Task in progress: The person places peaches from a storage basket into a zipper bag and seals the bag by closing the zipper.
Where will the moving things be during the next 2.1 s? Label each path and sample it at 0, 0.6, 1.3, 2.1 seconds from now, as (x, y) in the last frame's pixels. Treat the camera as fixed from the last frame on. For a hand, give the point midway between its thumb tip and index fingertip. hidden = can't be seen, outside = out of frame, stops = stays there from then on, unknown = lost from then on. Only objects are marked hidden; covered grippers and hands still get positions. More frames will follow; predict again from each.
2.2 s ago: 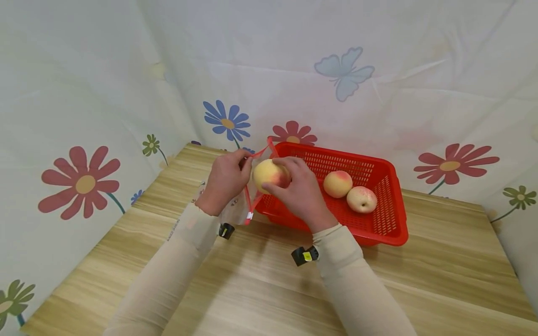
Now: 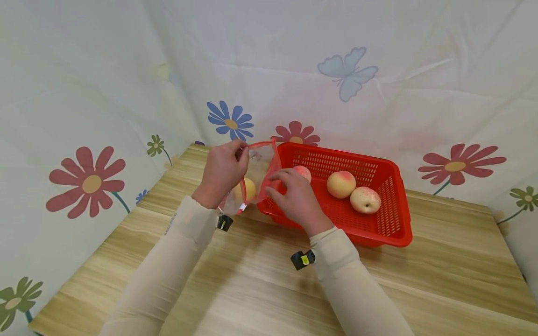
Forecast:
clear zipper bag with red seal: (250, 178) (252, 180) (249, 176) (231, 174)
left hand: (245, 151) (252, 154) (241, 146) (195, 117)
right hand: (262, 185) (268, 185) (257, 196) (257, 161)

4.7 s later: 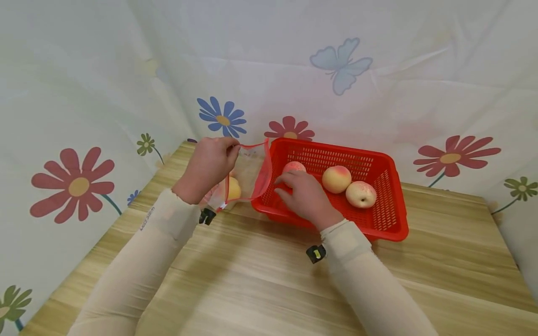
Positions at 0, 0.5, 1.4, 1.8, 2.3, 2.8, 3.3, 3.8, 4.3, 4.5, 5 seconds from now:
right hand: (270, 188) (296, 173) (327, 167) (334, 167) (341, 170) (346, 187) (346, 191) (346, 193) (346, 193) (346, 193) (341, 183)

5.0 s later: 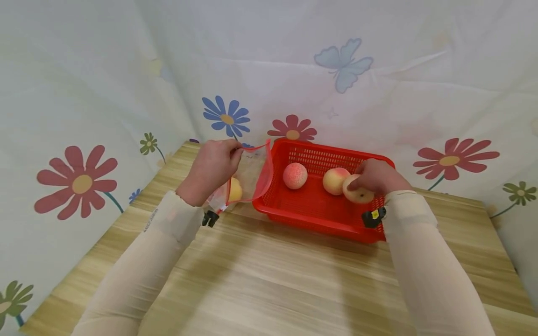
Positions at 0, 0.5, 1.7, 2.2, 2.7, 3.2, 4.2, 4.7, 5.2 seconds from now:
pale peach with pink blush: (358, 189) (347, 181) (311, 164) (297, 164) (286, 164) (279, 165) (260, 174) stops
right hand: (342, 184) (331, 175) (301, 163) (290, 164) (278, 166) (270, 166) (252, 176) stops

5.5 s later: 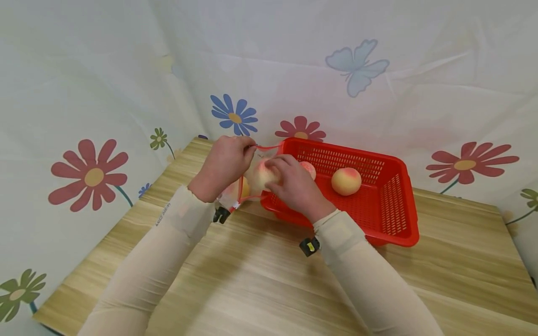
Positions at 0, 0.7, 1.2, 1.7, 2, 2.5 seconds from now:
clear zipper bag with red seal: (248, 178) (250, 178) (250, 179) (253, 182) (249, 178) (243, 168)
pale peach with pink blush: (265, 175) (245, 191) (245, 191) (245, 191) (245, 191) (235, 184)
left hand: (252, 150) (251, 150) (252, 151) (254, 157) (240, 195) (210, 179)
right hand: (260, 176) (266, 181) (272, 160) (271, 149) (273, 149) (266, 138)

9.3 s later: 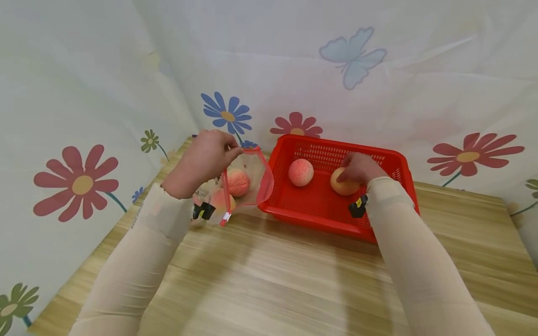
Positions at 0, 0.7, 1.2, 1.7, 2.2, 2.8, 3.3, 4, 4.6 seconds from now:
yellow peach with red blush: (346, 181) (343, 179) (335, 178) (324, 177) (306, 176) (282, 176) (274, 175) (261, 181) (254, 182)
right hand: (331, 172) (329, 172) (323, 171) (312, 173) (297, 174) (275, 178) (265, 179) (255, 186) (250, 186)

